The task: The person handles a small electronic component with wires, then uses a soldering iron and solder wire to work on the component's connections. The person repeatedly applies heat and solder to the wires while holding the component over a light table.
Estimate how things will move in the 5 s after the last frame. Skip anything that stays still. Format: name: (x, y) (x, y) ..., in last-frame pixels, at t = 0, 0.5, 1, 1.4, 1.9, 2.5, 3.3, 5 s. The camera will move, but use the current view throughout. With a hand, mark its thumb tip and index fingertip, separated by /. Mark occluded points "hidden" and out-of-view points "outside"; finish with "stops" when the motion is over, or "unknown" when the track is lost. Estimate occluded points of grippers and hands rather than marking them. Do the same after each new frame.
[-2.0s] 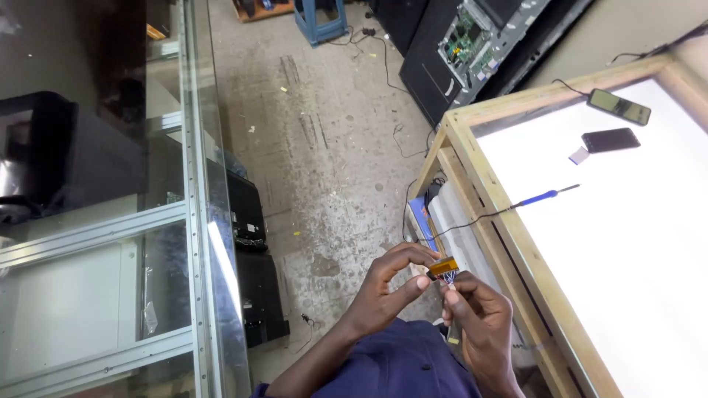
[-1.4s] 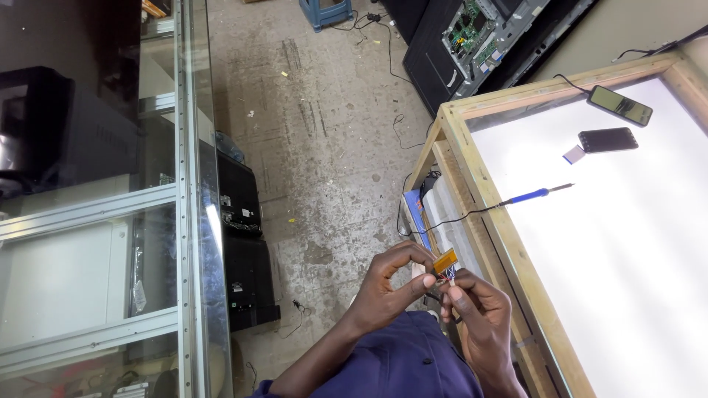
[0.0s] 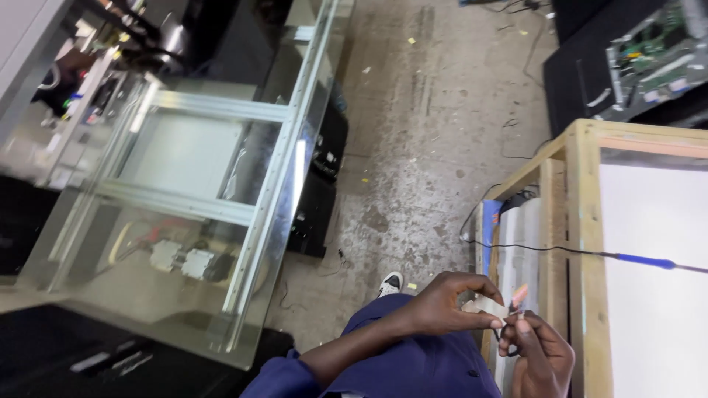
small cable with orange connector and white tape: (518, 303) (518, 304) (519, 306) (519, 305) (518, 304) (510, 300) (509, 297) (502, 229)
left hand: (500, 325)/(498, 304) (473, 325)/(468, 307) (476, 329)/(474, 308) (477, 327)/(473, 309) (475, 326)/(470, 305) (470, 314)/(474, 295) (475, 323)/(460, 309) (393, 265)/(393, 255)
right hand: (521, 321)/(507, 320) (520, 320)/(509, 322) (521, 322)/(513, 324) (520, 321)/(510, 323) (518, 321)/(508, 324) (513, 316)/(498, 320) (512, 314)/(497, 318) (511, 232)/(515, 240)

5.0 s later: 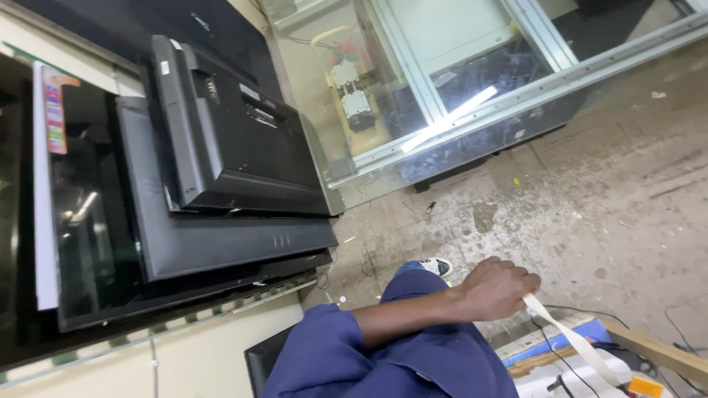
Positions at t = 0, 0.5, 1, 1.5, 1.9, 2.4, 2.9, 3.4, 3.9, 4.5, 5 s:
small cable with orange connector and white tape: (639, 388) outside outside outside outside (651, 360) (658, 377) outside outside outside outside
left hand: (521, 296)/(530, 290) (575, 288)/(590, 291) (621, 348)/(625, 348) outside (631, 379)/(617, 362) (633, 287)/(619, 282) (612, 294)/(620, 291) (615, 309)/(615, 309) (612, 352)/(612, 353) outside outside
right hand: (621, 386)/(613, 392) outside outside outside outside (620, 372)/(601, 359) (627, 391)/(612, 375) outside outside outside outside

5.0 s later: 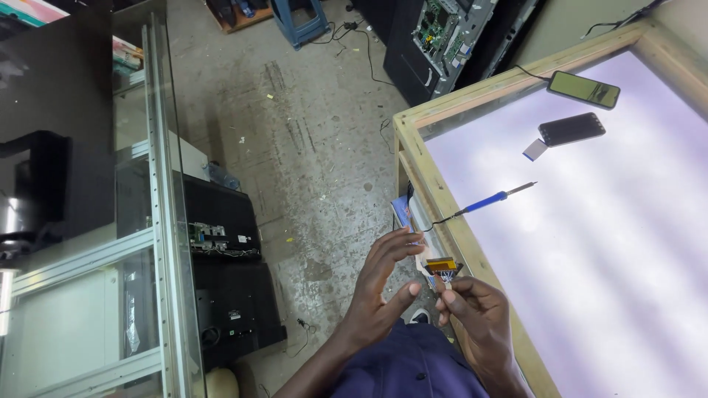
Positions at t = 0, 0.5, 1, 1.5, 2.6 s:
small cable with orange connector and white tape: (442, 271) (476, 303) (503, 318) (545, 306) (556, 325)
left hand: (417, 282)/(424, 251) (462, 312)/(465, 312) (488, 321)/(491, 320) (559, 329)/(545, 309) (561, 342)/(553, 328)
right hand: (444, 294)/(441, 294) (483, 326)/(464, 323) (503, 342)/(495, 339) (544, 331)/(530, 333) (557, 350)/(538, 348)

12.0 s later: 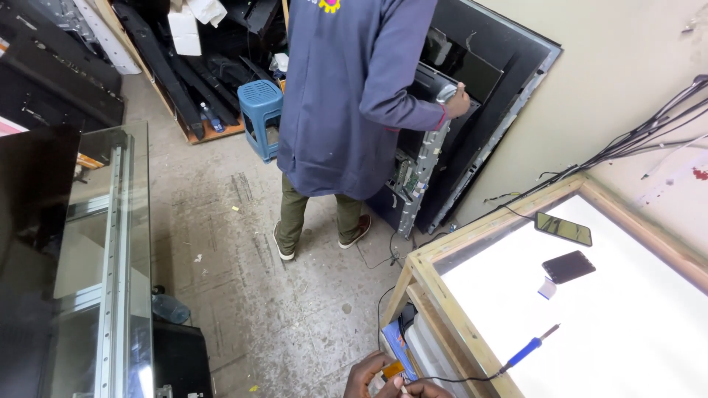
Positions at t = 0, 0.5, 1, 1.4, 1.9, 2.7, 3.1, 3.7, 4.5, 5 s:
small cable with orange connector and white tape: (394, 373) (412, 384) (418, 391) (417, 391) (479, 377) outside outside outside outside outside
left hand: (403, 364)/(399, 377) (419, 378)/(413, 387) (424, 385)/(420, 396) (424, 389)/outside (459, 394)/(457, 390) outside outside outside outside (530, 358)/(517, 336)

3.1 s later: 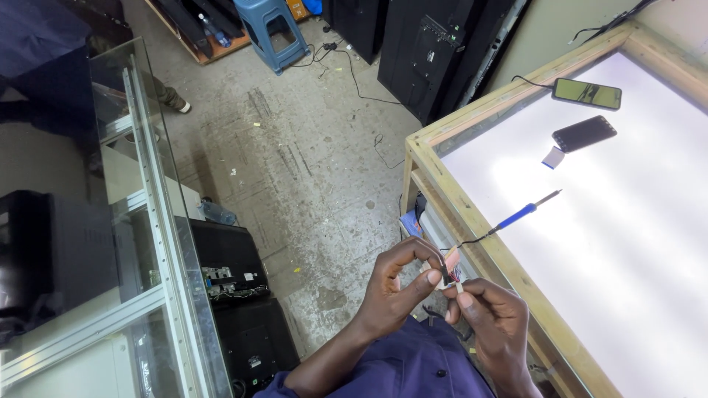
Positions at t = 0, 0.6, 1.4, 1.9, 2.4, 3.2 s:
small cable with orange connector and white tape: (452, 269) (464, 271) outside outside outside outside
soldering iron with blue handle: (528, 210) (528, 210) (528, 210) (538, 204) (599, 252) outside
left hand: (437, 269)/(440, 272) (441, 271)/(444, 274) (490, 262)/(488, 259) (525, 223)/(514, 205) (586, 248)/(573, 261) outside
right hand: (461, 294)/(444, 293) (466, 297)/(455, 296) outside/(706, 307) (695, 336)/outside (652, 332)/(682, 326) outside

